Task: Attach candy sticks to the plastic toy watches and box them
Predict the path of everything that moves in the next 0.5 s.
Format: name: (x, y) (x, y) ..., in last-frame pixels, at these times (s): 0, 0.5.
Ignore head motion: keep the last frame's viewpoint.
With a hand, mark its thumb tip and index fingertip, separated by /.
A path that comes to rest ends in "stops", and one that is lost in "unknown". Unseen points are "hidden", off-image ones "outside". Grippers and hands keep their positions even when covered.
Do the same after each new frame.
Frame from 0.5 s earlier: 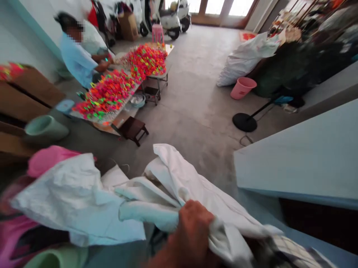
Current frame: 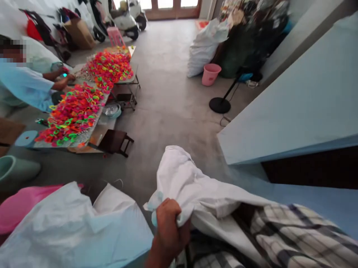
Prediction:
white woven sack: (196, 195) (185, 187)
left hand: (185, 213)/(185, 222) (191, 178)/(190, 180)

